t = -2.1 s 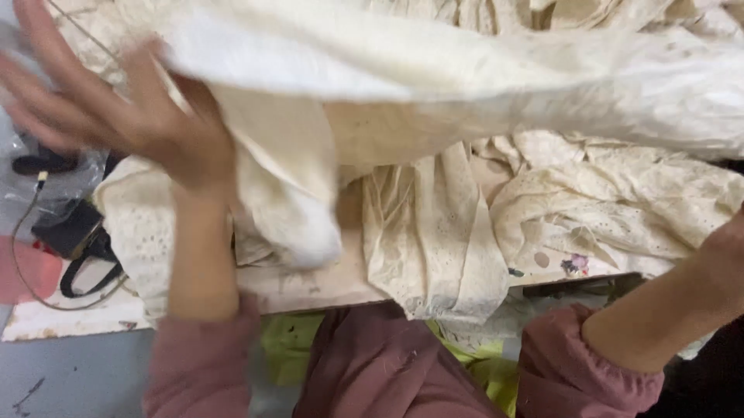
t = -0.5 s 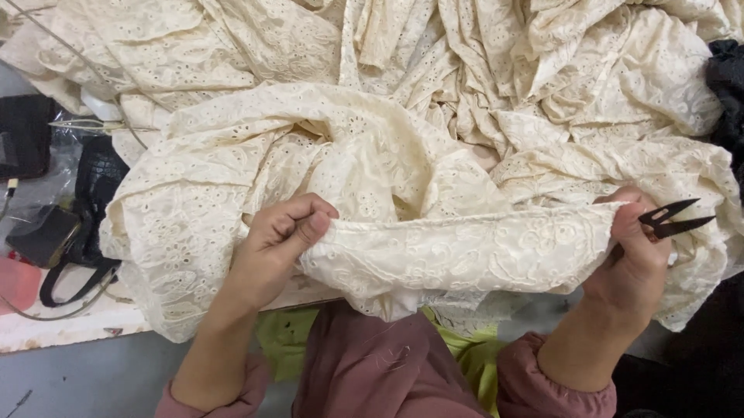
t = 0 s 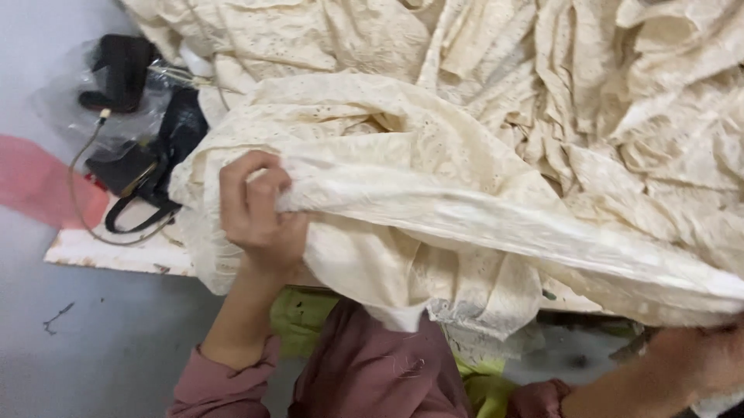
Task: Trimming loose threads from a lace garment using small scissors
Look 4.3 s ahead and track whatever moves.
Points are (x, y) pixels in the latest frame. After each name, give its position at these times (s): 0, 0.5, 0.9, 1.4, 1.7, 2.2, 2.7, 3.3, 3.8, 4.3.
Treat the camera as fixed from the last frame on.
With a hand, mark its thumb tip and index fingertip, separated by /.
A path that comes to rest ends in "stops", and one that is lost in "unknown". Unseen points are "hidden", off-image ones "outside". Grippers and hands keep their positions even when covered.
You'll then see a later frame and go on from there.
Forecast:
small black thread snips: (608, 280) (501, 265) (437, 256) (581, 294) (603, 290) (555, 313) hidden hidden (619, 219) (564, 262)
cream lace garment: (372, 192) (365, 197) (356, 195) (345, 202) (356, 208) (359, 204) (370, 191) (389, 194) (363, 195) (353, 209)
left hand: (287, 168)/(294, 185) (285, 183)/(287, 173) (335, 297)/(319, 271) (266, 267)/(277, 252) (315, 275)/(308, 300) (404, 273)/(399, 269) (290, 165)/(308, 151) (406, 264)/(429, 253) (398, 267)/(362, 233) (392, 268)/(398, 279)

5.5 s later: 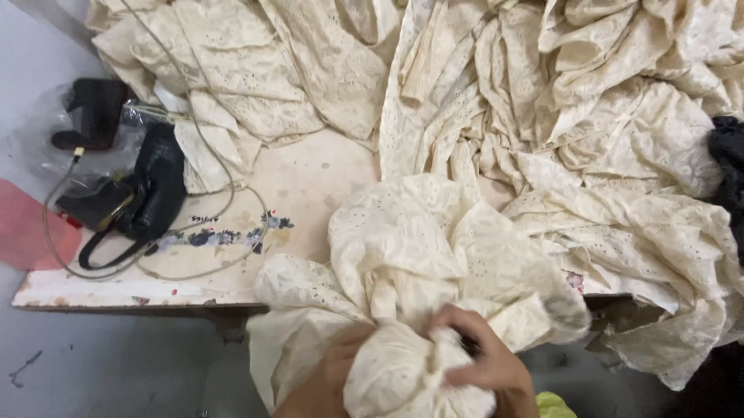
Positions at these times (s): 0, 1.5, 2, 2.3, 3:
small black thread snips: (467, 344) (446, 207) (438, 120) (474, 132) (479, 177)
cream lace garment: (424, 116) (439, 172) (424, 75) (421, 137) (392, 230)
right hand: (442, 378)/(429, 327) (434, 207)/(427, 190) (418, 114)/(449, 92) (459, 129)/(490, 127) (459, 170)/(468, 174)

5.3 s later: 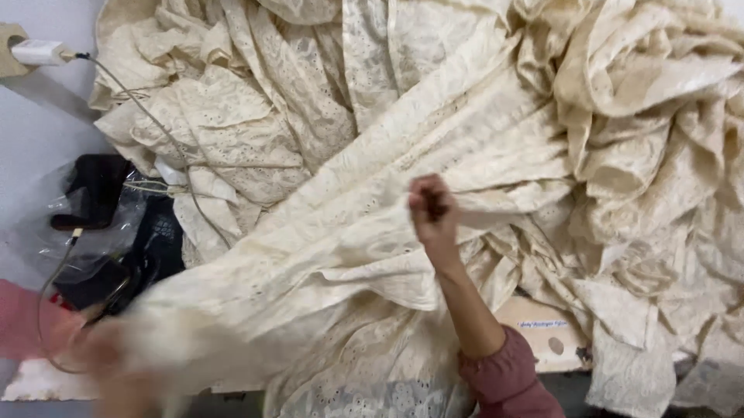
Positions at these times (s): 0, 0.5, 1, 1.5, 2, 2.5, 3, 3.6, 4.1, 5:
small black thread snips: (434, 206) hidden hidden hidden hidden (503, 324) (548, 339) (602, 357) (553, 275) (453, 377)
cream lace garment: (360, 232) (272, 290) (251, 297) (321, 300) (355, 306) (385, 311) (405, 247) (394, 274) (374, 293) (370, 286)
right hand: (404, 197)/(402, 204) (335, 370)/(314, 333) (386, 366)/(384, 357) (404, 364)/(405, 328) unknown

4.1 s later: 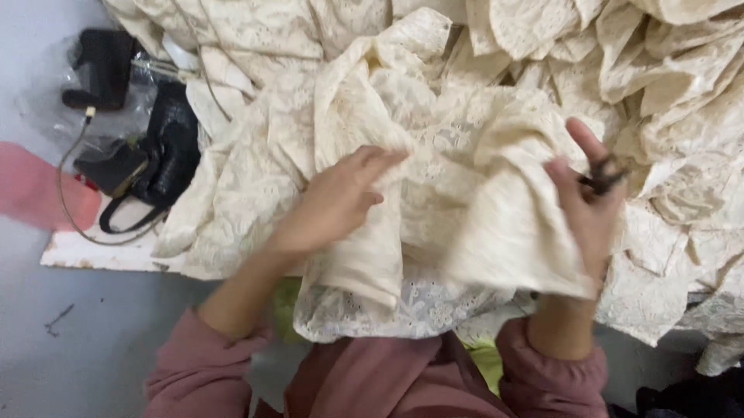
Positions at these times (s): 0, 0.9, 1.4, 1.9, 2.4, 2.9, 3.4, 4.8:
small black thread snips: (603, 179) (472, 278) (519, 292) (513, 319) (500, 343) (518, 359) (538, 289) hidden
left hand: (391, 192)/(404, 145) (435, 242)/(421, 200) (414, 241)/(418, 212) (427, 234)/(457, 233) (435, 249)/(457, 301) (440, 265)/(480, 291) (421, 269)/(437, 288) (425, 261)/(406, 290)
right hand: (555, 170)/(570, 137) (437, 260)/(458, 235) (494, 254)/(491, 256) (512, 266)/(496, 267) (468, 304)/(469, 293) (466, 326)/(472, 316) (511, 311)/(537, 267) (580, 378)/(551, 371)

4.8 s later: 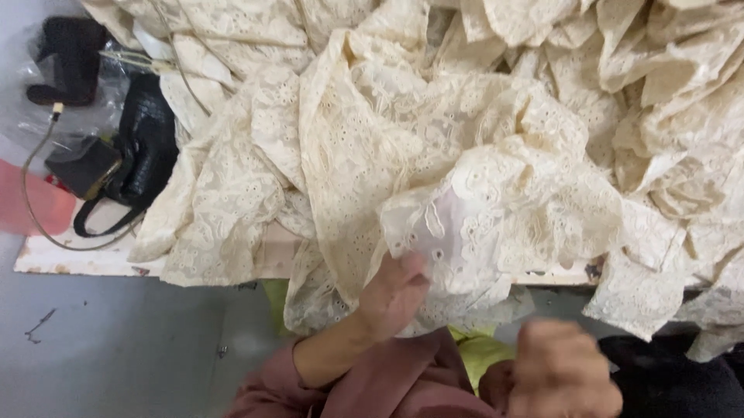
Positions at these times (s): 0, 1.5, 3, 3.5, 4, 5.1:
small black thread snips: hidden (541, 284) (501, 280) (512, 297) (522, 312) (553, 256)
cream lace garment: (395, 186) (402, 200) (401, 200) (403, 193) (399, 189) (389, 190)
left hand: (416, 266)/(396, 297) (454, 269)/(467, 281) (469, 280)/(470, 264) (462, 267)/(460, 253) (456, 267)/(459, 254) (412, 250)/(413, 246)
right hand: (579, 395)/(548, 384) (492, 282)/(495, 270) (512, 289)/(519, 277) (585, 326)/(583, 315) (496, 286)/(506, 272) (509, 253)/(528, 242)

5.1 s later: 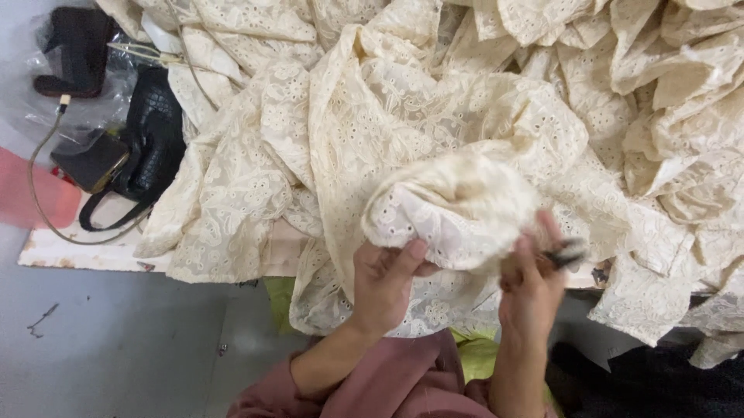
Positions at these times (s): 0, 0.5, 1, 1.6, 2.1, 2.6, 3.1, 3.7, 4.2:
small black thread snips: (563, 255) (555, 344) (536, 344) (544, 301) (538, 295) (612, 314) (598, 294) (513, 238) (543, 296)
cream lace garment: (401, 186) (406, 190) (411, 188) (411, 189) (407, 194) (405, 188) (402, 184) (375, 187) (376, 191)
left hand: (423, 247)/(424, 243) (440, 267)/(428, 291) (462, 295)/(458, 322) (455, 285)/(440, 261) (460, 263)/(461, 283) (425, 258)/(413, 245) (409, 250)/(409, 234) (354, 247)/(353, 245) (342, 252)/(338, 240)
right hand: (517, 252)/(537, 241) (504, 306)/(512, 307) (486, 313)/(489, 317) (514, 280)/(509, 269) (493, 282)/(499, 267) (574, 303)/(562, 301) (567, 264)/(578, 260) (473, 219)/(478, 200) (504, 247)/(499, 254)

